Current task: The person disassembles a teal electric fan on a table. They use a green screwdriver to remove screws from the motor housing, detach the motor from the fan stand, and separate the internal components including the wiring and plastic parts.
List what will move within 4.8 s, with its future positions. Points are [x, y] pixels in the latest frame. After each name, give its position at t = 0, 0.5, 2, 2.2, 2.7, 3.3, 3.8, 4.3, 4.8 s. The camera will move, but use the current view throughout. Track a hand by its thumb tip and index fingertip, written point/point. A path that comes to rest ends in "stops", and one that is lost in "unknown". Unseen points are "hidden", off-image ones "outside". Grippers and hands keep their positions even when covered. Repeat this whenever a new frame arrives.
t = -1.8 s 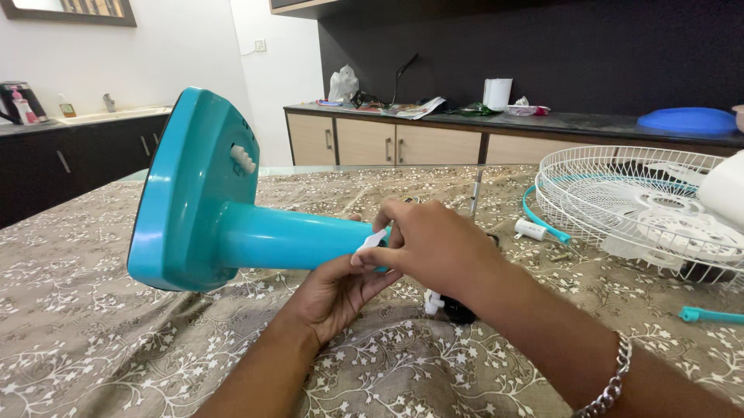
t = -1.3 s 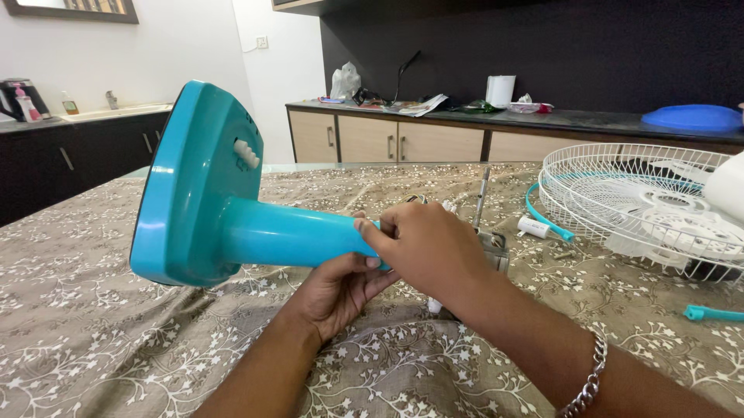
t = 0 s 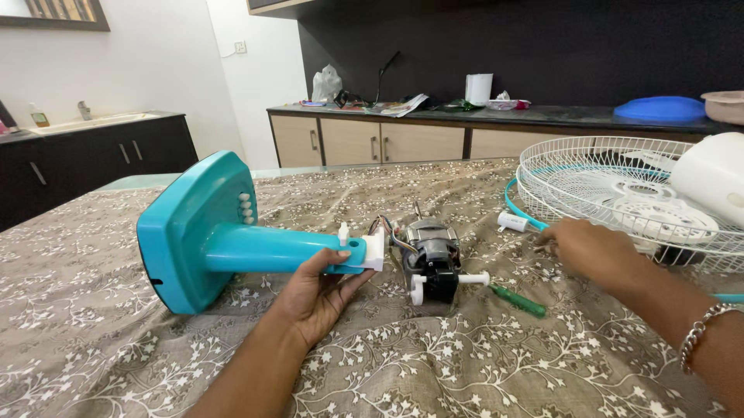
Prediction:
left hand: [342, 253]/[353, 252] [357, 247]/[366, 258] [378, 285]/[383, 283] [383, 290]/[386, 294] [386, 293]/[393, 287] [381, 285]/[385, 277] stops
right hand: [561, 251]/[542, 241] [504, 226]/[500, 222] [400, 291]/[398, 286] [397, 299]/[397, 285] [407, 285]/[406, 296] [424, 264]/[405, 300] [416, 277]/[403, 274] [415, 275]/[398, 305] [429, 263]/[406, 273]

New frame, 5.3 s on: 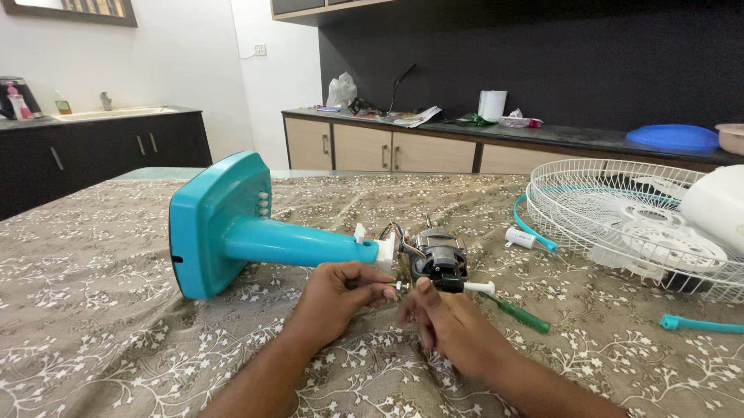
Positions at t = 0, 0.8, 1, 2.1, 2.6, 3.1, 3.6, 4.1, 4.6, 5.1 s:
left hand: [385, 290]/[389, 284] [390, 297]/[393, 282] [396, 302]/[399, 288] [394, 295]/[396, 280] stops
right hand: [425, 277]/[405, 313] [414, 289]/[406, 308] [411, 294]/[408, 309] [415, 288]/[406, 287] [418, 288]/[410, 285] [420, 290]/[414, 283] [416, 295]/[409, 286] [423, 288]/[409, 284] [418, 287]/[407, 289] [412, 297]/[403, 288]

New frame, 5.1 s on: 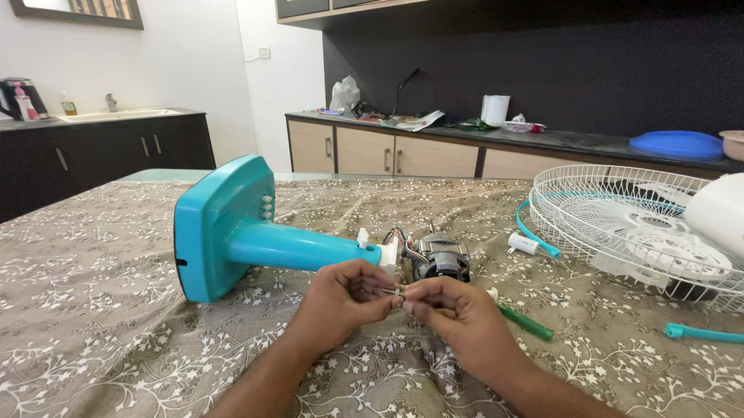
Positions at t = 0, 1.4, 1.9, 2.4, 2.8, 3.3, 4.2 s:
small metal bolt: [394, 291] [399, 296] [401, 301] [414, 300] [409, 295] [408, 299] [413, 306]
left hand: [393, 305]/[391, 289] [394, 302]/[394, 292] [393, 303]/[395, 289] [404, 293]/[399, 302] [401, 286]/[386, 323] [403, 316]/[390, 313] [415, 327]/[377, 334]

